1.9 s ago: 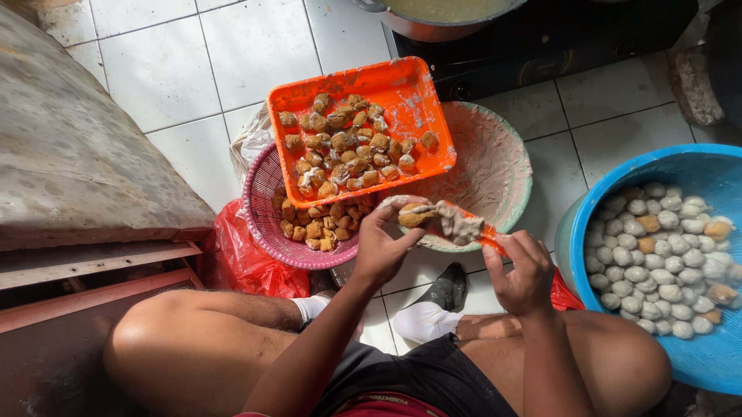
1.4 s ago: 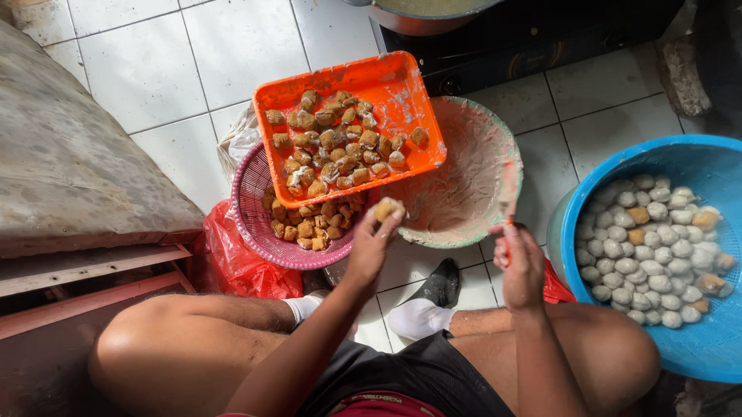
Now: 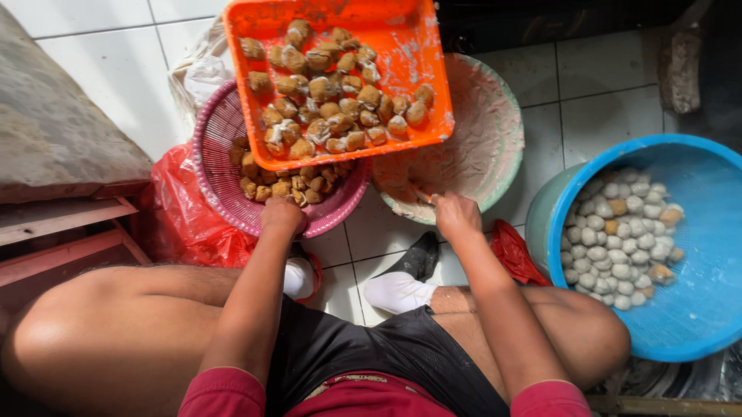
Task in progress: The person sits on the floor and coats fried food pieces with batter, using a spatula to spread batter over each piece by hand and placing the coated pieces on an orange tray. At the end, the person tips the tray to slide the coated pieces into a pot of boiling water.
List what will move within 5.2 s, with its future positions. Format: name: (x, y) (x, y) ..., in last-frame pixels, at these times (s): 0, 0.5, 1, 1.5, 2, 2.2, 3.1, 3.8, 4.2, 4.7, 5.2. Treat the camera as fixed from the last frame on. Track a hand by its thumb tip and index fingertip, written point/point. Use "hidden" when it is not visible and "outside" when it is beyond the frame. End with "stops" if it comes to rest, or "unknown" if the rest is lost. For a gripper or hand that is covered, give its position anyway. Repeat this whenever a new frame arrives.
orange spatula: (422, 196) (422, 204) (453, 205) (461, 200) (439, 211) (439, 205) (473, 207) (509, 197) (523, 198) (504, 193) (430, 200)
fried tofu piece: hidden hidden (399, 224) (433, 227) (402, 188) (418, 185) (398, 175) (405, 162) (429, 124) stops
left hand: (298, 199)/(293, 198) (295, 203)/(297, 201) (410, 236)/(412, 209) (427, 234)/(432, 223) (404, 189)/(402, 187) (417, 201)/(413, 182) (401, 192)/(408, 162) (418, 172)/(402, 152) (368, 190)/(365, 188) (294, 185)/(284, 172) (300, 188)/(292, 188)
right hand: (438, 198)/(434, 195) (434, 217)/(426, 212) (428, 236)/(437, 232) (438, 236)/(440, 226) (448, 228)/(426, 236) (450, 228)/(432, 228) (477, 226)/(479, 217) (507, 214)/(488, 215) (526, 210)/(499, 212) (500, 207)/(492, 203) (452, 206)/(447, 202)

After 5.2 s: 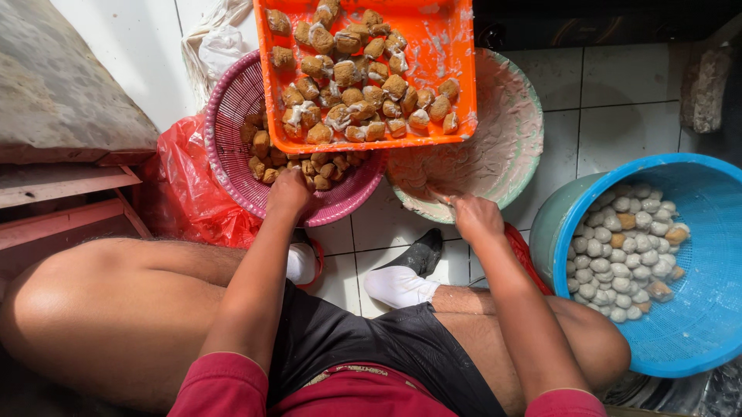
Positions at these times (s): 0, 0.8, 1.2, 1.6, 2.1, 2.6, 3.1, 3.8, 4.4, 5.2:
orange spatula: (441, 197) (470, 205) (494, 208) (480, 209) (481, 205) (487, 213) (477, 202) (480, 183) (491, 186) (456, 222)
fried tofu piece: hidden (448, 233) (465, 244) (452, 212) (465, 213) (463, 203) (471, 190) outside outside outside
left hand: (311, 172)/(302, 171) (438, 225)/(436, 215) (447, 228)/(453, 231) (443, 204)/(445, 205) (444, 215)/(448, 170) (458, 204)/(453, 177) (439, 189)/(446, 160) outside (386, 22)/(387, 9) (294, 91)/(301, 101)
right hand: (462, 205)/(457, 200) (443, 235)/(453, 232) (469, 233)/(471, 232) (483, 226)/(462, 235) (489, 227)/(488, 219) (491, 232)/(498, 225) (487, 230)/(479, 223) (487, 211)/(470, 213) (495, 208)/(482, 211) (409, 208)/(406, 194)

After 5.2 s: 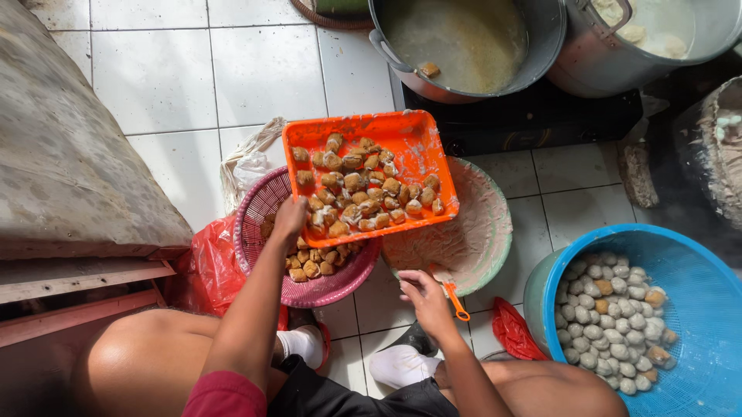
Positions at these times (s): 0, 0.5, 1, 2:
orange plastic tray: (370, 176) (399, 217) (457, 242) (633, 141)
fried tofu piece: (427, 197) (466, 206) (531, 202) hidden
fried tofu piece: (437, 205) (481, 214) (552, 208) hidden
left hand: (307, 194)/(311, 201) (348, 272)/(352, 264) (372, 273)/(378, 264) (343, 235)/(328, 219)
right hand: (405, 282)/(401, 271) (407, 280)/(398, 261) (505, 309)/(485, 278) (694, 236)/(698, 229)

